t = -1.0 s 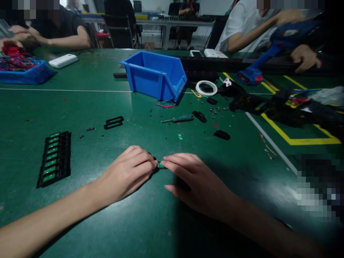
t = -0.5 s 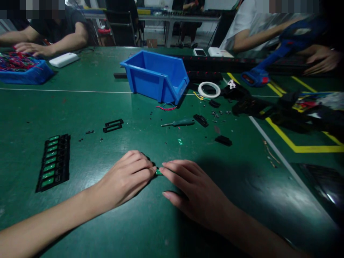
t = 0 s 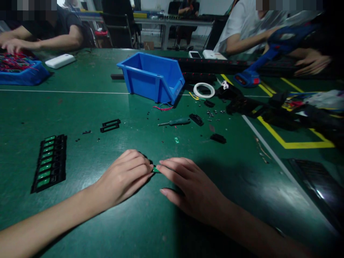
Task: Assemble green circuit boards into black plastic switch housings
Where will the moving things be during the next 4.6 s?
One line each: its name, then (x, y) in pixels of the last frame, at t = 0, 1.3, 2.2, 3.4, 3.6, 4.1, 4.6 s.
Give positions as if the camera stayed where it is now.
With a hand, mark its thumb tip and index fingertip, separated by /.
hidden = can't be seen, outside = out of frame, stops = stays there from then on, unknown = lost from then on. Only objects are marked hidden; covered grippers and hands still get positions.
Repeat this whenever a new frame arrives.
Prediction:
black switch housing with green circuit board: (155, 169) (154, 181) (155, 183) (154, 177) stops
left hand: (149, 177)/(155, 175) (150, 182)/(158, 179) (149, 188)/(160, 182) (145, 185)/(153, 180) (145, 182)/(153, 177) stops
right hand: (164, 191)/(157, 170) (166, 208)/(153, 185) (166, 206)/(154, 186) (166, 198)/(159, 179) stops

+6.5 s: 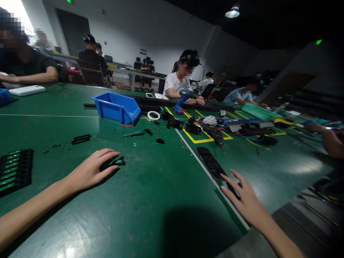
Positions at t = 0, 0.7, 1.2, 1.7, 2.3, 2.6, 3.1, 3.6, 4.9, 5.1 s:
black smartphone: (215, 169) (212, 169) (212, 163) stops
left hand: (115, 169)/(120, 155) (115, 169)/(120, 155) (114, 166)/(118, 157) (111, 166)/(114, 165) (111, 165)/(115, 164) (110, 165)/(115, 164) (110, 165)/(115, 164) (111, 165)/(115, 164) (111, 164)/(114, 162) (111, 165)/(115, 160)
right hand: (223, 188)/(221, 175) (213, 181)/(216, 165) (191, 171)/(186, 166) (126, 171)/(123, 164) (124, 172)/(121, 164) (124, 172)/(122, 163) (124, 172)/(121, 163) (124, 172)/(121, 163) (125, 169)/(123, 162) (125, 169)/(123, 160)

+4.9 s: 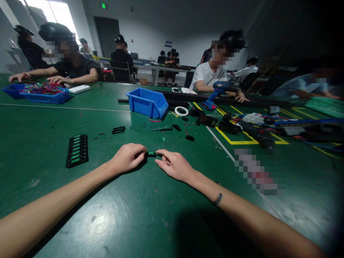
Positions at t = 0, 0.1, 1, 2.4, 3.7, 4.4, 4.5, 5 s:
black switch housing with green circuit board: (151, 154) (151, 154) (151, 153) (155, 146) stops
left hand: (145, 154)/(147, 154) (146, 156)/(148, 152) (147, 157)/(151, 153) (152, 148)/(155, 149) stops
right hand: (158, 162)/(156, 154) (158, 161)/(156, 153) (156, 163)/(152, 152) (159, 149)/(155, 148) (162, 154)/(153, 149) stops

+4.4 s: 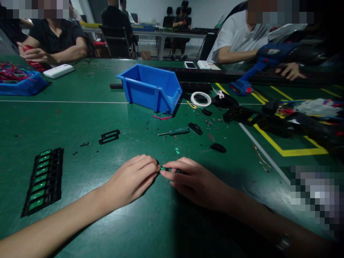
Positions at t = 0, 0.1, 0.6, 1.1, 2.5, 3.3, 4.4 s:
right hand: (177, 183)/(161, 176) (177, 183)/(161, 176) (176, 184)/(163, 173) (176, 181)/(164, 174) (176, 183)/(165, 176) (175, 184)/(166, 175) (176, 184)/(168, 177)

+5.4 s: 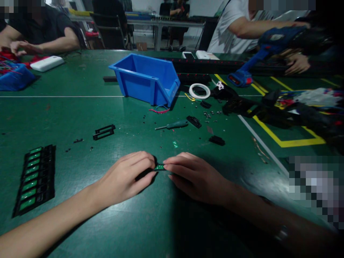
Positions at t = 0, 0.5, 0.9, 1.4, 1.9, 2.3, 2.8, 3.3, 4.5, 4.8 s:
left hand: (153, 175)/(157, 171) (153, 175)/(158, 171) (153, 173)/(158, 170) (152, 174)/(157, 172) (152, 174)/(157, 171) (152, 173)/(158, 172) (152, 173)/(158, 172) (152, 173)/(158, 172) (146, 184)/(158, 172) (146, 184)/(159, 171)

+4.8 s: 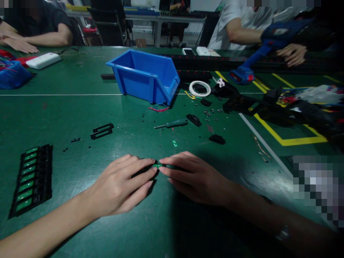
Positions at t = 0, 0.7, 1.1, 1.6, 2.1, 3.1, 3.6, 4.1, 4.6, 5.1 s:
left hand: (145, 184)/(158, 171) (146, 182)/(159, 172) (146, 183)/(159, 172) (148, 184)/(159, 174) (147, 182)/(158, 174) (145, 182)/(158, 174) (145, 182)/(159, 174) (148, 187)/(162, 177) (150, 191)/(167, 178) (154, 200)/(172, 187)

